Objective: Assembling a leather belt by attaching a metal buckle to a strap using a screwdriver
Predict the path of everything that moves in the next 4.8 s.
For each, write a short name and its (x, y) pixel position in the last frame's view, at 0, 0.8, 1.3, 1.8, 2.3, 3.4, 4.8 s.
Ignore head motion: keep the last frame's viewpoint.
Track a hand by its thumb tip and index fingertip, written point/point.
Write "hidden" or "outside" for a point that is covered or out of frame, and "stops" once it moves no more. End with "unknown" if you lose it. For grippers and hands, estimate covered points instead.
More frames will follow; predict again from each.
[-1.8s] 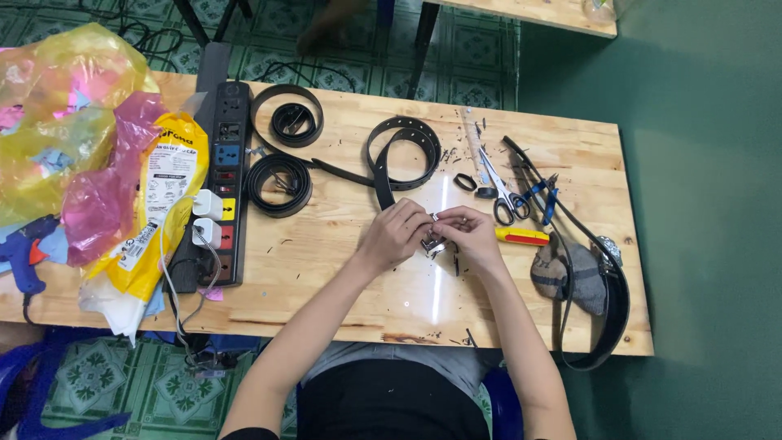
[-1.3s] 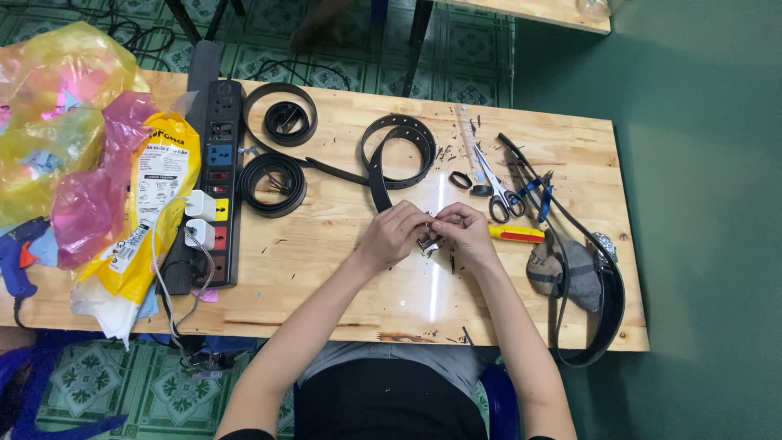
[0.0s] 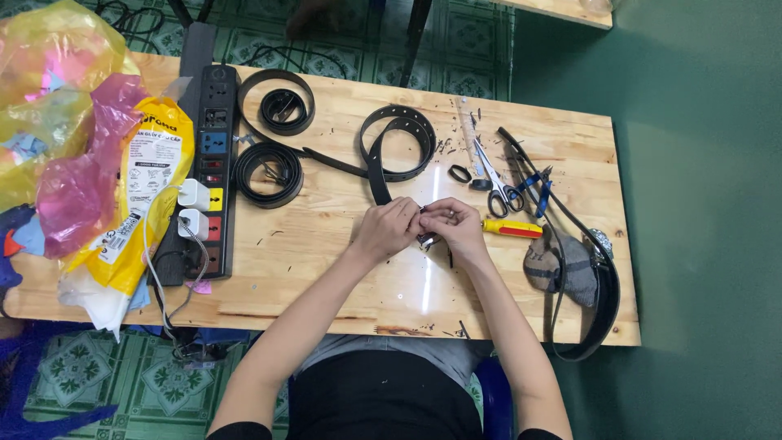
metal buckle with black leather tab: (426, 235) (429, 225) (430, 227) (419, 215) (419, 215) (419, 215) (422, 224)
left hand: (422, 212)/(410, 221) (429, 208)/(428, 211) (425, 213)/(427, 220) (470, 204)/(469, 206) (473, 201)/(477, 201) (483, 203)/(482, 208) (414, 224)/(418, 207)
right hand: (420, 223)/(426, 207) (496, 185)/(505, 183) (497, 186)/(499, 182) (516, 185)/(517, 183) (514, 187)/(517, 184) (509, 185)/(512, 185) (448, 201)/(436, 202)

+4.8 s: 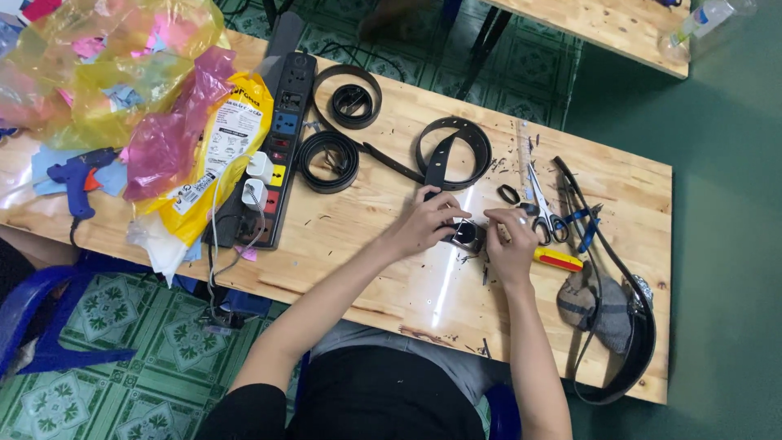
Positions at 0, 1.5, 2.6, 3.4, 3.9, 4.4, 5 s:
metal buckle with black leather tab: (464, 233) (459, 233) (449, 249) (449, 250) (450, 252) (457, 248) (457, 242)
right hand: (495, 217)/(483, 215) (475, 224)/(480, 216) (470, 233)/(478, 214) (469, 231)/(479, 211) (466, 233)/(478, 210) (470, 229)/(480, 208) (468, 227)/(471, 220)

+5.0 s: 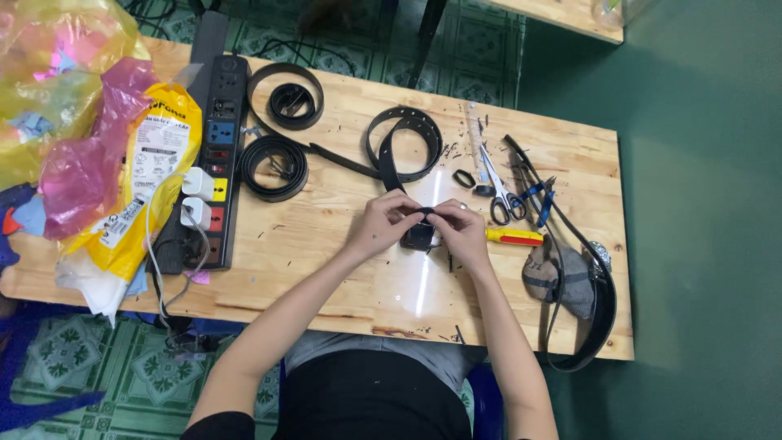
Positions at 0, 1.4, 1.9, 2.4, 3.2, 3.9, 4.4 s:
black leather belt strap with punched holes: (386, 154) (389, 148) (400, 149) (428, 151) stops
metal buckle with black leather tab: (418, 233) (432, 224) (429, 227) (425, 231) stops
left hand: (422, 214)/(422, 207) (399, 194)/(393, 170) (411, 204)/(396, 172) (421, 214)/(417, 178) stops
right hand: (427, 217)/(429, 209) (441, 209)/(442, 206) (436, 212)/(436, 208) (435, 218)/(430, 213) (430, 223)/(427, 210) stops

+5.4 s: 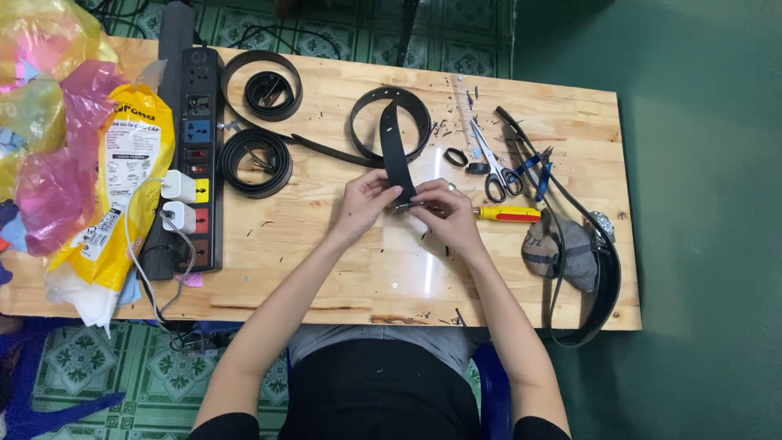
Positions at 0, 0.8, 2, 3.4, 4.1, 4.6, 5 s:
black leather belt strap with punched holes: (391, 137) (393, 137) (394, 139) (401, 140) (375, 135) stops
metal buckle with black leather tab: (406, 207) (414, 216) (410, 219) (409, 227) (403, 193) (404, 198) (404, 200)
left hand: (401, 189)/(398, 177) (404, 193)/(405, 181) (397, 192)/(403, 182) (408, 208)/(397, 168) (388, 179)/(388, 176) stops
right hand: (411, 212)/(412, 198) (420, 200)/(430, 197) (409, 204)/(409, 192) (410, 205)/(411, 199) (479, 173)/(478, 177) (476, 191)/(473, 189) (427, 210)/(428, 207)

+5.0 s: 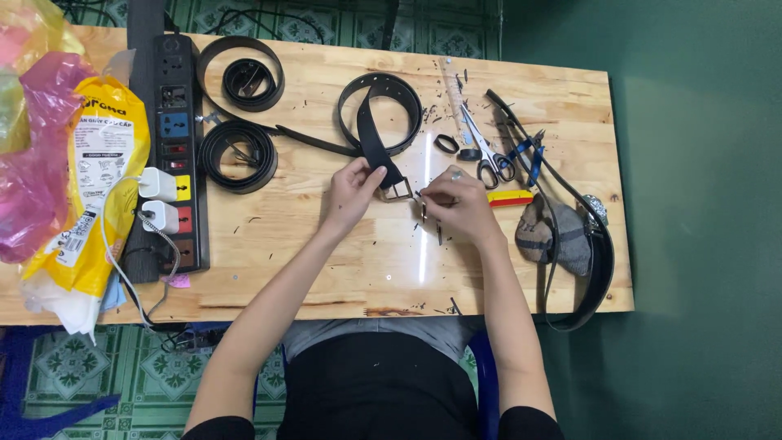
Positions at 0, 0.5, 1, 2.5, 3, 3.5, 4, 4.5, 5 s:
metal buckle with black leather tab: (396, 188) (399, 199) (400, 197) (401, 191) (397, 197) (401, 197) (403, 203) (405, 208) (409, 202)
small black leather keeper loop: (468, 154) (468, 154) (468, 154) (470, 169) (434, 163) (409, 174) stops
left hand: (383, 169)/(382, 171) (394, 177)/(390, 177) (391, 176)/(388, 176) (387, 175)/(386, 176) (394, 177)/(387, 163) (398, 183)/(394, 172) (400, 184)/(393, 172) (383, 168)/(383, 166) (401, 192)/(387, 166)
right hand: (419, 198)/(420, 195) (416, 218)/(416, 214) (446, 180)/(442, 176) (468, 174)/(469, 162) (435, 175)/(423, 176) (416, 201)/(406, 183) (405, 198)/(409, 177) (405, 201)/(408, 177) (412, 191)/(417, 173)

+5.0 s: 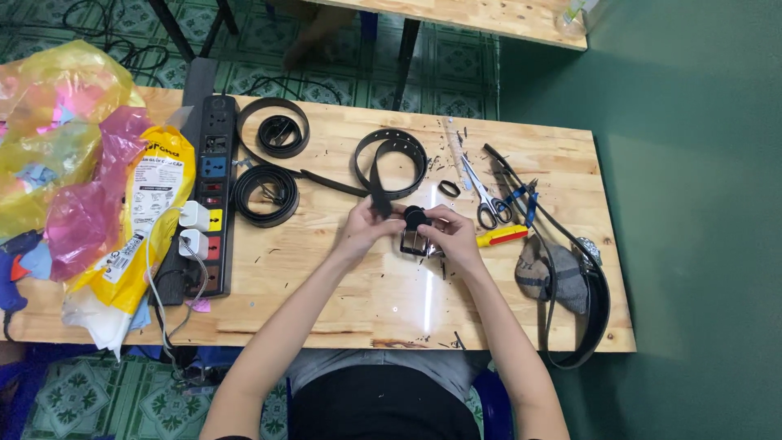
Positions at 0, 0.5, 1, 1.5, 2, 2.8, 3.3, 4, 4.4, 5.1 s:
metal buckle with black leather tab: (415, 237) (412, 239) (413, 241) (411, 242) (411, 244) (425, 285) (412, 248) (412, 265) (408, 259) (410, 244)
small black leather keeper loop: (414, 215) (412, 220) hidden hidden hidden (434, 214) stops
left hand: (408, 227)/(396, 205) (407, 228)/(388, 201) (404, 219)/(400, 206) (403, 221)/(400, 207) (410, 228)/(399, 207) (434, 273)/(427, 250) (415, 241)/(409, 224) (424, 251)/(423, 242) (417, 238)/(421, 228) (414, 237)/(416, 209)
right hand: (418, 228)/(423, 211) (412, 234)/(416, 215) (412, 235)/(415, 218) (412, 235)/(414, 219) (413, 233)/(415, 219) (437, 214)/(432, 208) (437, 215)/(431, 209) (445, 217)/(439, 212) (438, 220)/(434, 211) (440, 217)/(438, 205)

